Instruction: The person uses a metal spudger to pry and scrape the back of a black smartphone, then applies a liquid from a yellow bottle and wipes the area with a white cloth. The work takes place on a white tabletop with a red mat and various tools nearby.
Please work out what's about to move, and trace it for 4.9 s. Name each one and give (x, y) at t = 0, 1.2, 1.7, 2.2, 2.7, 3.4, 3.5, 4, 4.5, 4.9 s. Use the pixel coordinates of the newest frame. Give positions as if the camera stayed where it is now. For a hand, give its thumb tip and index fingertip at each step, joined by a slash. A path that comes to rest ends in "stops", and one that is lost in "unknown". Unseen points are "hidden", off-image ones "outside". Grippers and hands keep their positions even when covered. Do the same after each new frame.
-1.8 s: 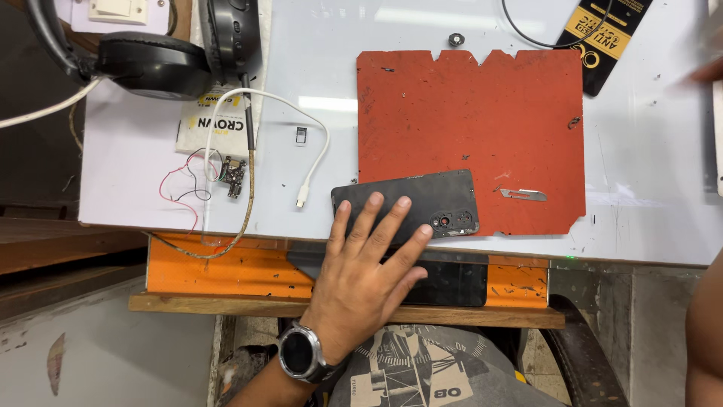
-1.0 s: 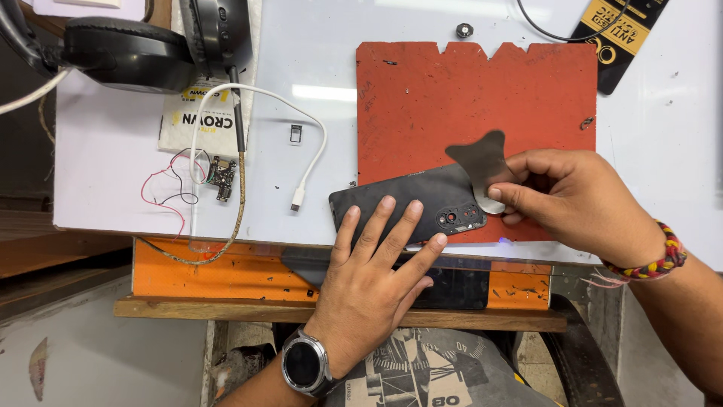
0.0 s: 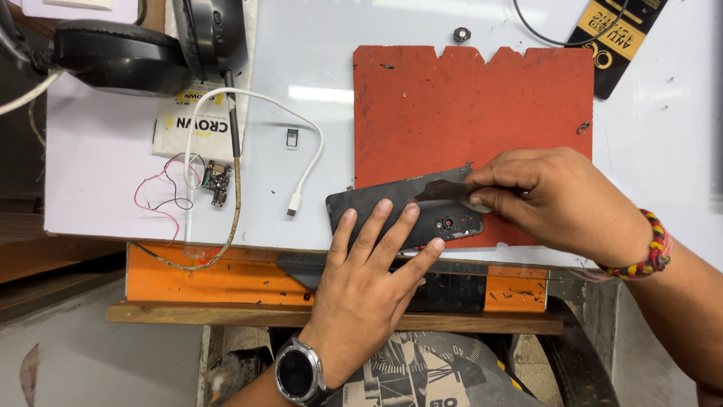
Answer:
flat metal spudger: (453, 192) (497, 180) (492, 183) (467, 188) (454, 187) (449, 186) (446, 190) (434, 203) (434, 201) (437, 197)
left hand: (422, 282)/(441, 245) (422, 281)/(440, 244) (421, 294)/(439, 243) (423, 298)/(441, 246) (424, 298)/(442, 248) (433, 299)/(440, 255) (433, 300)/(440, 257) (431, 295)/(439, 256) (412, 286)/(421, 250) (108, 363)/(88, 351)
right hand: (478, 204)/(471, 187) (500, 210)/(492, 203) (497, 208)/(492, 205) (488, 210)/(484, 195) (480, 207)/(472, 186) (485, 205)/(475, 178) (482, 207)/(471, 180) (469, 201)/(458, 179) (467, 198)/(452, 174) (470, 200)/(451, 170)

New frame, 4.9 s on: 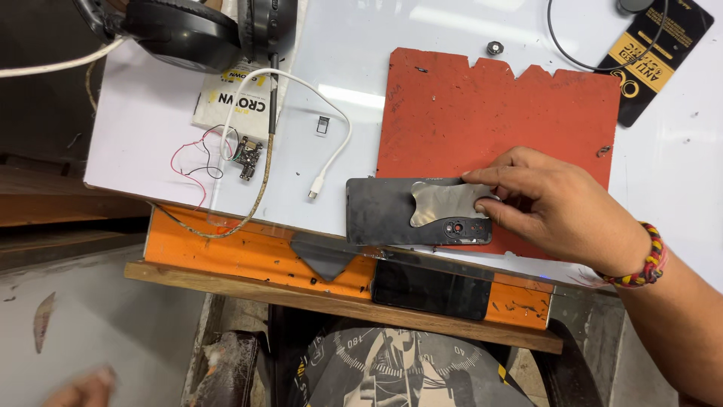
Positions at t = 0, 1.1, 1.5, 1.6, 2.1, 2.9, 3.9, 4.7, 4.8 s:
yellow squeeze bottle: hidden hidden hidden hidden (163, 390) (463, 342) (592, 220) (697, 168) (693, 170)
right hand: (482, 211)/(467, 180) (485, 216)/(470, 185) (477, 224)/(464, 191) (475, 225)/(462, 190) (498, 223)/(488, 186) (459, 343)/(460, 307) (591, 240)/(597, 193) (676, 175)/outside (681, 184)/outside

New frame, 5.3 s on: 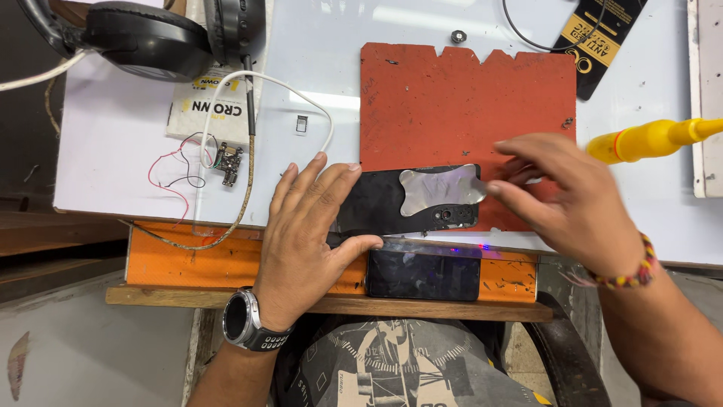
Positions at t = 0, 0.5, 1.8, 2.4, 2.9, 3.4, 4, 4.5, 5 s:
flat metal spudger: (442, 189) (447, 189) (453, 182) (429, 194) (469, 189) (468, 186) (486, 188) (489, 182) (489, 182)
yellow squeeze bottle: (648, 140) (648, 140) (648, 140) (648, 140) (648, 140) (648, 140) (648, 140) (648, 140) (585, 182)
left hand: (382, 248)/(357, 170) (383, 249)/(360, 176) (383, 253)/(363, 193) (387, 252)/(358, 177) (380, 251)/(354, 179) (381, 250)/(354, 184) (382, 253)/(356, 191) stops
right hand: (507, 193)/(513, 154) (489, 196)/(483, 178) (486, 198)/(483, 190) (461, 202)/(460, 187) (498, 212)/(491, 200) (492, 214)/(491, 202) (487, 223)/(494, 199) (598, 197)/(633, 188) (580, 197)/(599, 170)

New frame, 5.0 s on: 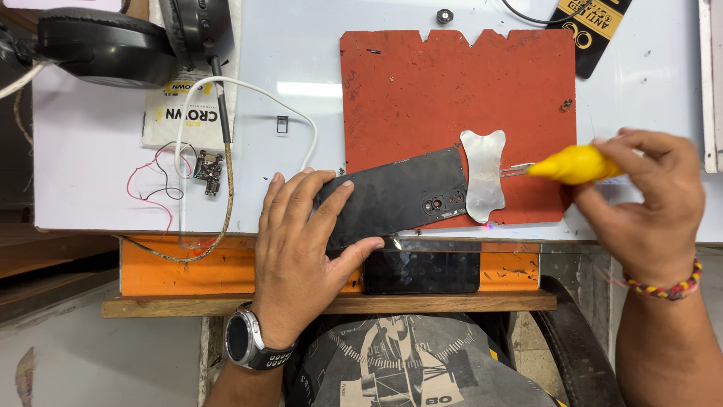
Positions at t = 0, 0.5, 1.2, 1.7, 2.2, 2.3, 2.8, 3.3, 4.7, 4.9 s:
yellow squeeze bottle: (587, 164) (568, 180) (573, 171) (550, 183) (530, 178) (532, 174) (562, 169) (661, 133) stops
right hand: (583, 178)/(603, 148) (584, 194)/(574, 166) (592, 183)/(575, 160) (566, 198)/(549, 171) (543, 193)/(527, 167) (546, 190)/(528, 164) (585, 188)/(566, 160) (617, 151)/(660, 129) (482, 195)/(507, 154) (475, 195)/(492, 155)

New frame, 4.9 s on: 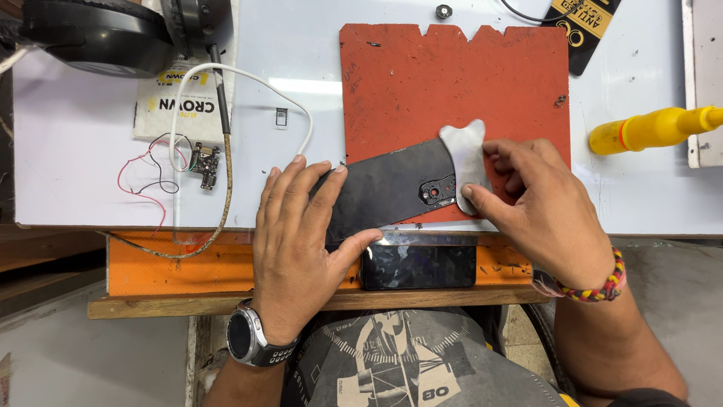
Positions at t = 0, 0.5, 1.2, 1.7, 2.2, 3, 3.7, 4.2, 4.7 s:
black smartphone: (393, 188) (393, 187) (391, 187) (388, 188) (384, 190) (385, 187) (387, 192) (377, 196) (373, 198)
flat metal spudger: (469, 165) (454, 171) (473, 150) (468, 151) (487, 159) (482, 157) (456, 140) (458, 162) (433, 167)
left hand: (380, 240)/(340, 173) (382, 240)/(342, 172) (380, 242)/(338, 172) (377, 243)/(339, 182) (376, 243)/(338, 186) (376, 243)/(340, 186) (377, 243)/(341, 187) (377, 242)/(339, 175) (377, 239)/(340, 175)
right hand: (470, 192)/(486, 152) (465, 200)/(489, 186) (488, 175)/(490, 151) (487, 175)/(486, 158) (484, 191)/(487, 177) (477, 182)/(473, 170) (472, 168)/(469, 142) (471, 182)/(463, 182) (454, 185)/(450, 161)

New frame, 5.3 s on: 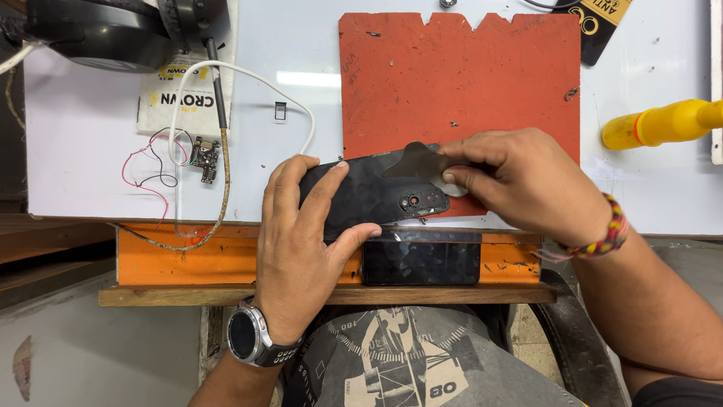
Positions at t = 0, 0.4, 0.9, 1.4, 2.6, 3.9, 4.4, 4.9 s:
black smartphone: (375, 191) (379, 196) (383, 187) (380, 203) (393, 214) (393, 214) (411, 205) (416, 188)
flat metal spudger: (426, 168) (449, 186) (473, 162) (482, 157) (470, 160) (459, 173) (520, 171) (452, 237)
white USB cable: (244, 71) (244, 71) (244, 71) (256, 108) (265, 175) (234, 292) (215, 280) (224, 314)
thin red and black wires: (149, 172) (149, 172) (149, 172) (135, 173) (137, 199) (163, 242) (165, 244) (159, 251)
left hand: (379, 235)/(340, 167) (379, 234)/(352, 177) (386, 224)/(349, 166) (388, 259)/(357, 203) (404, 268)/(384, 226) (411, 275)/(390, 228) (414, 269)/(398, 216) (404, 254)/(406, 202)
right hand: (451, 177)/(442, 155) (466, 196)/(450, 180) (471, 190)/(474, 176) (469, 183)/(479, 161) (454, 184)/(455, 176) (441, 198)/(449, 188) (489, 186)/(493, 174) (467, 223)/(458, 211)

